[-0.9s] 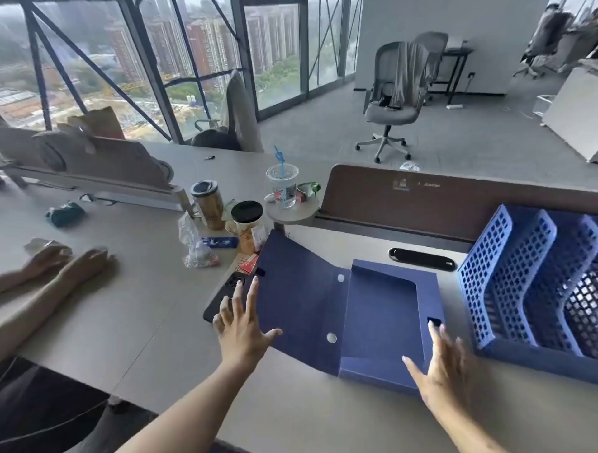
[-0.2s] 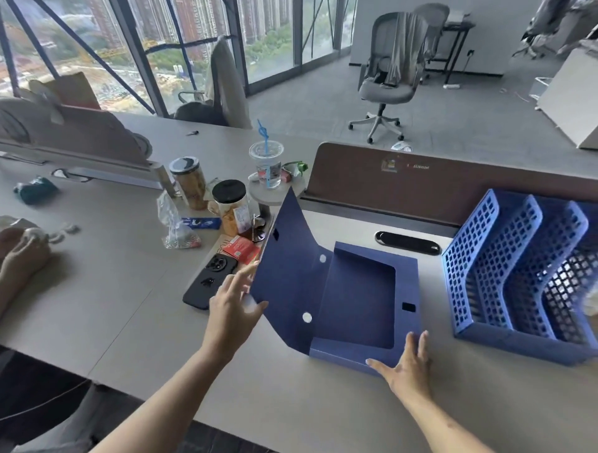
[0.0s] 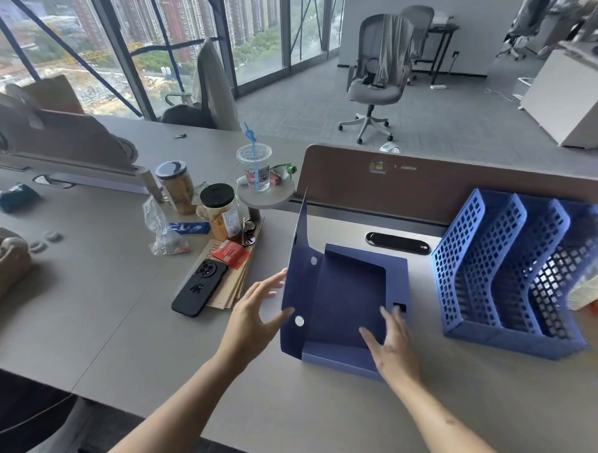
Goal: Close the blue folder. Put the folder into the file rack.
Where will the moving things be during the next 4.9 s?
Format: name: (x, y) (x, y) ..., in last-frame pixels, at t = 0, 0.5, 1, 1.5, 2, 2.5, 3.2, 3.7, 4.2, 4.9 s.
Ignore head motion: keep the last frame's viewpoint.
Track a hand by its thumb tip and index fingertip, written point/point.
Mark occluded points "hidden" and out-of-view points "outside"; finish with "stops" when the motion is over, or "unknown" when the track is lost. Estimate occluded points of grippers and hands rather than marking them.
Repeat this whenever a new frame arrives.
blue box folder: (344, 304) (346, 296) (358, 300) (363, 305) (363, 310) (363, 309) (382, 256) (516, 265) (594, 279) (551, 237)
left hand: (292, 311)/(286, 270) (339, 308)/(335, 278) (359, 321)/(330, 286) (368, 329)/(344, 288) (369, 333)/(348, 289) (372, 331)/(338, 276) (380, 291)/(349, 234) (491, 308)/(464, 227) outside (579, 246)/(577, 168)
right hand: (359, 327)/(381, 307) (356, 294)/(366, 259) (398, 333)/(406, 301) (391, 343)/(413, 317) (404, 333)/(412, 309) (405, 319)/(414, 302) (433, 247)/(471, 216) (578, 271)/outside outside (536, 272)/outside

